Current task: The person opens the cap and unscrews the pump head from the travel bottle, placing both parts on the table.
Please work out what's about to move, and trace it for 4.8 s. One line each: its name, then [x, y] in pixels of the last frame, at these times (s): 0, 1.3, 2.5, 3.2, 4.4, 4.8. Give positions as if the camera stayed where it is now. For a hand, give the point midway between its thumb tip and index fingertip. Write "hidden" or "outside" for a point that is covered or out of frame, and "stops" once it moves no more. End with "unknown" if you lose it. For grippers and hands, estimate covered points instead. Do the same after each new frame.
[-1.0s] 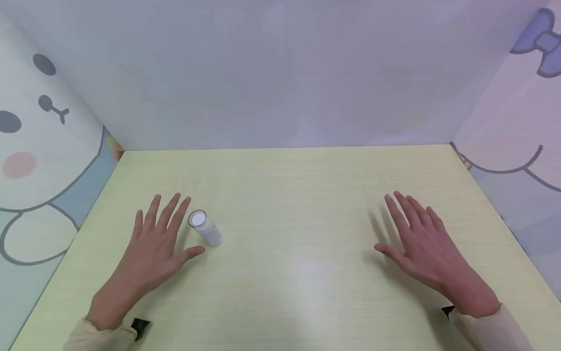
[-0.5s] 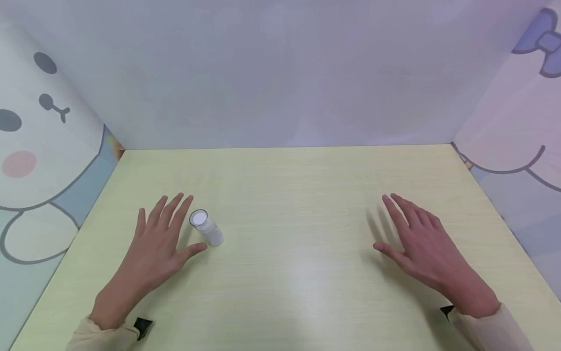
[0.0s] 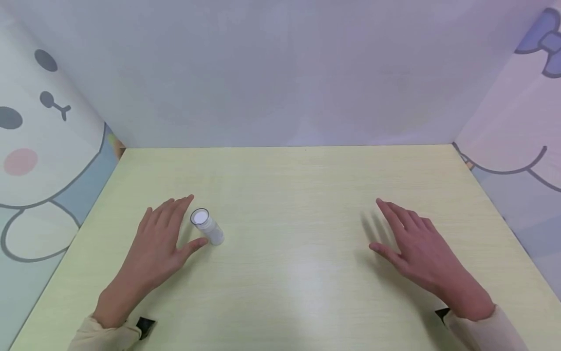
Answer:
clear travel bottle body: [214, 234] [215, 234] [237, 223] [259, 223] [296, 226] [302, 231]
clear plastic cap: [202, 219] [202, 218] [224, 215] [240, 215] [266, 226] [269, 230]
white pump head: [203, 221] [204, 220] [226, 215] [244, 216] [272, 226] [277, 230]
left hand: [196, 222] [200, 224] [225, 219] [244, 221] [270, 232] [275, 235]
right hand: [377, 226] [357, 229] [338, 224] [317, 226] [296, 230] [296, 235]

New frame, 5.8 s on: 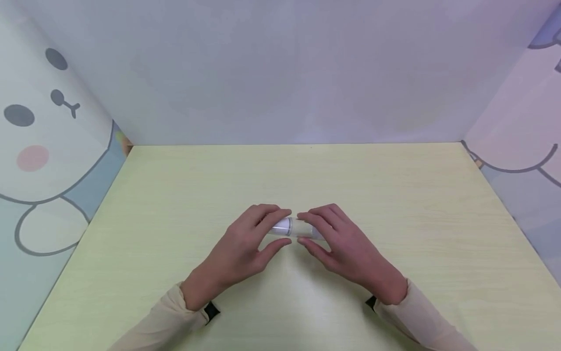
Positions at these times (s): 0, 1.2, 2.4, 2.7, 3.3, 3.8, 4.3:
clear plastic cap: [278, 227] [276, 232] [277, 231] [275, 230] [270, 225] [262, 216] [246, 204]
left hand: [289, 231] [290, 237] [286, 237] [286, 237] [279, 231] [270, 222] [254, 208]

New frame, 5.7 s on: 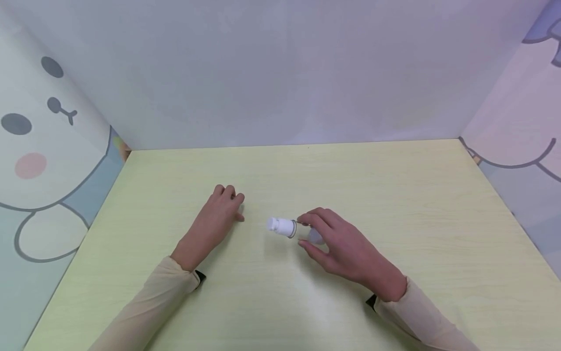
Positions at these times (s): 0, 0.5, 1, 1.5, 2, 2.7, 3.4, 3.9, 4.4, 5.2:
clear travel bottle body: [308, 233] [309, 232] [310, 233] [311, 231] [310, 233] [303, 242] [302, 243] [305, 239] [305, 240] [303, 245]
white pump head: [281, 226] [283, 225] [284, 224] [287, 223] [286, 229] [281, 239] [282, 238] [287, 233] [286, 232] [281, 241]
left hand: [239, 214] [244, 209] [245, 203] [260, 212] [280, 235] [284, 246] [287, 245] [291, 238] [286, 233] [286, 251]
right hand: [300, 238] [301, 237] [301, 237] [302, 234] [300, 237] [291, 247] [291, 250] [297, 243] [297, 242] [293, 252]

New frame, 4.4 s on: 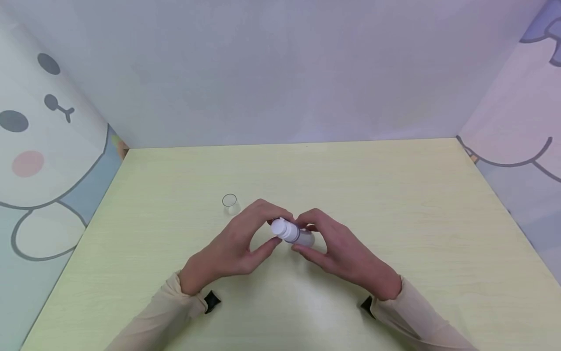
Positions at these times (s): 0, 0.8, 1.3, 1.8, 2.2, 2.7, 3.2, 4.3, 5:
left hand: [286, 231] [285, 249] [286, 239] [285, 242] [285, 244] [287, 238] [284, 247] [290, 239] [287, 249]
right hand: [296, 241] [292, 250] [294, 246] [294, 247] [294, 247] [294, 247] [293, 249] stops

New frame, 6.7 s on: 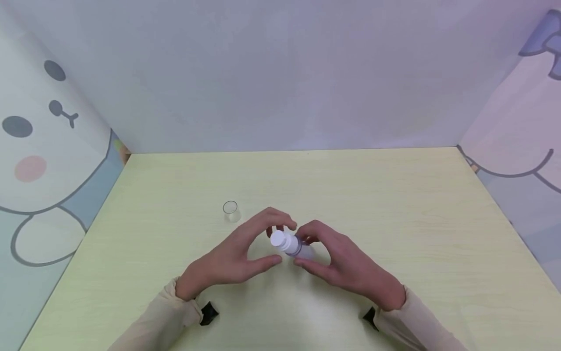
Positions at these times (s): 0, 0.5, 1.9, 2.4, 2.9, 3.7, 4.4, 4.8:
white pump head: [284, 242] [284, 244] [282, 239] [273, 230] [270, 228] [269, 221] stops
left hand: [290, 247] [287, 248] [281, 243] [274, 235] [271, 234] [266, 223] stops

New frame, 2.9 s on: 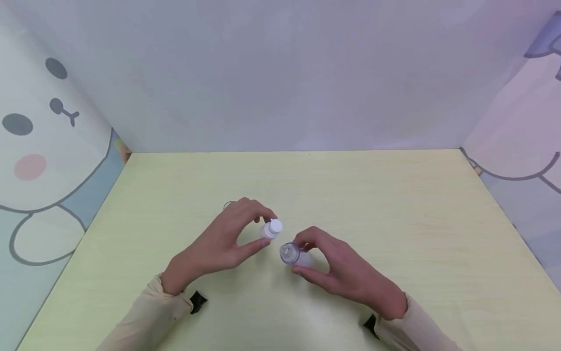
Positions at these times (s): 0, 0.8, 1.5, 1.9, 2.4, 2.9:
clear travel bottle body: [299, 257] [301, 259] [302, 258] [303, 257] [305, 249] [302, 223]
left hand: [272, 235] [267, 224] [263, 221] [264, 221] [262, 222] [246, 238]

